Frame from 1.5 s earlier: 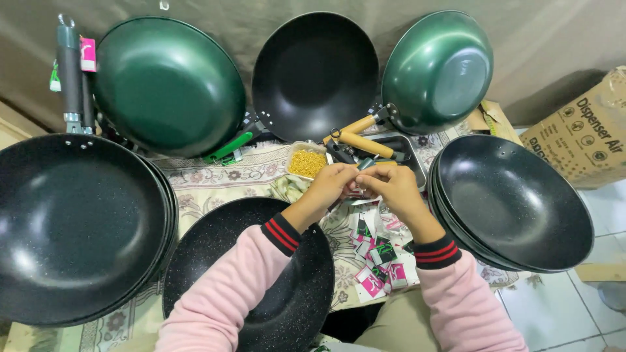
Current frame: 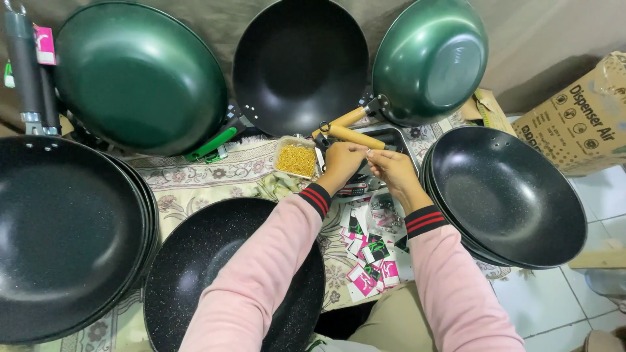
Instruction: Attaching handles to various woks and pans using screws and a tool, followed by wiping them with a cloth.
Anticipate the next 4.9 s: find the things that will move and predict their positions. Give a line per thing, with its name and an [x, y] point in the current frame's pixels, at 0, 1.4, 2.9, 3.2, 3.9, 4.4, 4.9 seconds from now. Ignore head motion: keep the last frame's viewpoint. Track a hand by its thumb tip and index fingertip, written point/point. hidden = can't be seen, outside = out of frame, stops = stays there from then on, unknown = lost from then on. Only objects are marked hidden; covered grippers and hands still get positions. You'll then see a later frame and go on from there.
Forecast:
left hand: [366, 153]/[366, 149] [368, 145]/[367, 137] [363, 153]/[370, 142] [361, 150]/[364, 138] [361, 151]/[367, 138] [365, 150]/[374, 137] [363, 153]/[361, 138]
right hand: [368, 155]/[368, 153] [374, 152]/[373, 139] [369, 155]/[369, 151] stops

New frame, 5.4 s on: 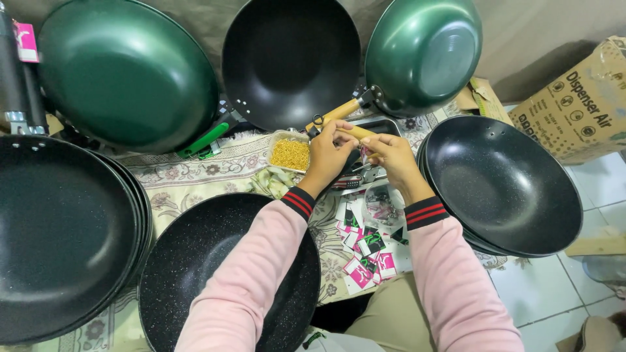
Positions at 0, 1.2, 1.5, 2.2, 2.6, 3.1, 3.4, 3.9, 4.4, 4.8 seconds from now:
speckled black wok with green exterior and dark handle: [229, 275] [221, 296] stops
pale green patterned wiping cloth: [271, 182] [271, 182] [266, 179] [318, 196] [313, 166] [304, 162] [330, 145] [283, 188] [320, 158] [290, 188]
pink and white hang tag: [364, 154] [294, 203] stops
left hand: [354, 143]/[351, 129] [294, 203]/[276, 208] [295, 203]/[280, 206] [296, 207]/[283, 202] [294, 207]/[283, 200] [294, 205]/[280, 204] [294, 205]/[280, 206] [289, 207]/[277, 207] [300, 211]/[288, 207] [296, 211]/[285, 210]
right hand: [364, 141]/[363, 141] [293, 217]/[295, 203] [290, 217]/[291, 206] [316, 184]/[307, 171] [324, 161]/[315, 147] [307, 157]/[308, 150] [333, 142]/[333, 131] [289, 196]/[267, 172] [313, 154]/[317, 146] [282, 186]/[286, 176]

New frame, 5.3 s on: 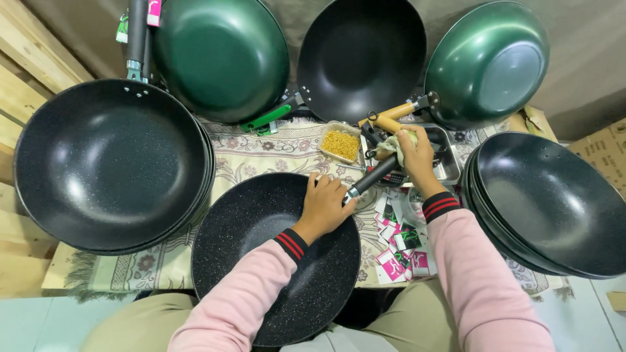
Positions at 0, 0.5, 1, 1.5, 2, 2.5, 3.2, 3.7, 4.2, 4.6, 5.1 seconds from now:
speckled black wok with green exterior and dark handle: [276, 258] [276, 258] [275, 259] [292, 233] [307, 209] stops
pale green patterned wiping cloth: [393, 147] [353, 173] [385, 154] [377, 168] [389, 157] [369, 169] [286, 158] [331, 240] [265, 209] [338, 225] [270, 165]
left hand: [356, 198]/[341, 198] [354, 197]/[341, 197] [354, 199]/[339, 199] [365, 184]/[352, 179] [279, 185]/[276, 143] [258, 179]/[262, 149] [262, 166]/[262, 146] [252, 175]/[260, 143] [250, 176]/[259, 142] [250, 175]/[259, 144] [271, 163]/[254, 135]
right hand: [397, 129]/[402, 125] [345, 170]/[350, 164] [379, 150]/[382, 140] [389, 184]/[374, 158] [400, 175]/[391, 146] [362, 188]/[354, 178] [289, 170]/[288, 159] [330, 249]/[330, 235] [269, 220]/[265, 208] [338, 220]/[333, 215] [264, 199]/[263, 170]

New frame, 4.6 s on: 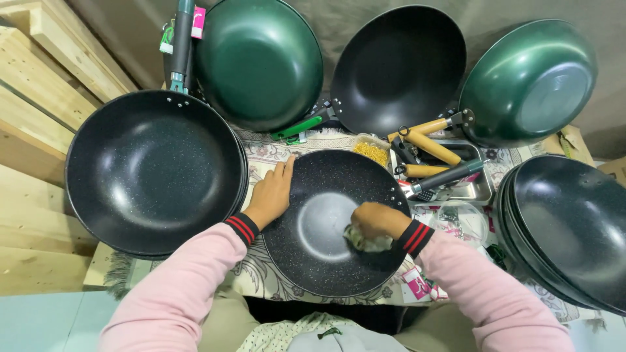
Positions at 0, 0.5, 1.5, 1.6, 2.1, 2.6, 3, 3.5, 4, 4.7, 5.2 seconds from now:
pale green patterned wiping cloth: [364, 239] [300, 177] [329, 180] [347, 184] [299, 246] [330, 166] [352, 246] [391, 236] [449, 161] [457, 166] [493, 167]
pink and white hang tag: [474, 177] [474, 177] hidden hidden hidden hidden hidden hidden hidden hidden [536, 140]
left hand: [280, 185]/[290, 155] [303, 176]/[287, 147] [289, 184]/[294, 154] [286, 184]/[293, 153] [289, 180]/[292, 154] [298, 180]/[291, 154] [298, 180]/[292, 154] [298, 182]/[294, 155] [298, 182]/[293, 155] [296, 185]/[287, 158] [315, 201]/[308, 174]
right hand: [364, 233]/[358, 227] [293, 210]/[293, 181] [330, 184]/[322, 175] [340, 187]/[334, 182] [299, 256]/[290, 235] [333, 169]/[327, 164] [354, 247]/[345, 230] [398, 238]/[386, 221] [441, 170]/[455, 159] [471, 154]/[467, 155] [486, 152]/[462, 144]

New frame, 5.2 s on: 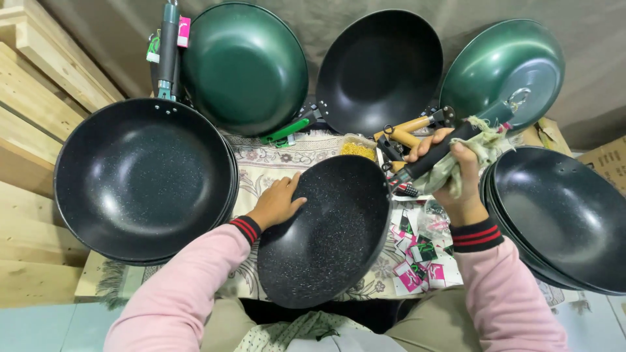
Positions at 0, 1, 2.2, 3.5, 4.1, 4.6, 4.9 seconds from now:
speckled black wok with green exterior and dark handle: [325, 230] [322, 203] [301, 198] [303, 181] [297, 182] [294, 179] [300, 175]
pale green patterned wiping cloth: [468, 156] [347, 68] [333, 132] [358, 125] [327, 143] [325, 153] [356, 122]
pink and white hang tag: [503, 128] [370, 18] [279, 29] [223, 31] [238, 35] [228, 36] [221, 33]
left hand: [304, 199]/[297, 174] [344, 140]/[340, 109] [325, 103]/[316, 104] [310, 104]/[320, 93] [305, 94]/[299, 107] [300, 97]/[301, 102] [301, 92]/[300, 100]
right hand: [461, 142]/[438, 136] [310, 77]/[320, 46] [324, 135]/[321, 103] [352, 117]/[350, 125] [314, 162]/[307, 137] [313, 184]/[299, 157] [360, 118]/[354, 122]

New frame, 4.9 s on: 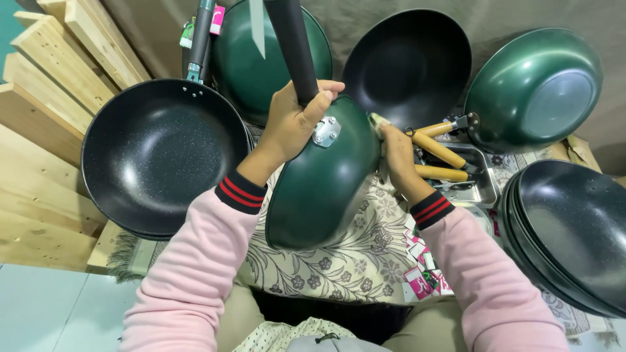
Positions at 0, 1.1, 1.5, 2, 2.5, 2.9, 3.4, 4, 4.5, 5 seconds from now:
speckled black wok with green exterior and dark handle: [321, 176] [317, 172] [305, 178] [309, 179] [319, 173] [317, 175] [325, 172] [326, 180] [318, 180] [324, 179]
pale green patterned wiping cloth: [379, 129] [386, 115] [358, 139] [356, 149] [374, 115] [373, 126] [343, 186] [378, 132] [361, 167] [381, 146]
pink and white hang tag: [257, 26] [281, 32] hidden hidden hidden [269, 19] [297, 24] [300, 28] [289, 19] [284, 15]
left hand: [331, 92]/[328, 101] [328, 99]/[324, 108] [326, 87]/[324, 93] [336, 92]/[333, 86] [333, 89]/[327, 88] [338, 93]/[330, 91] [345, 94]/[337, 95] [346, 93]/[337, 95] [342, 93]/[333, 91] [349, 89]/[330, 75]
right hand: [383, 125]/[376, 129] [384, 115]/[378, 109] [341, 157]/[342, 129] [335, 171]/[328, 151] [378, 128]/[373, 111] [372, 145]/[368, 120] [315, 227]/[296, 217] [383, 147]/[377, 126] [337, 191]/[324, 175] [388, 156]/[393, 118]

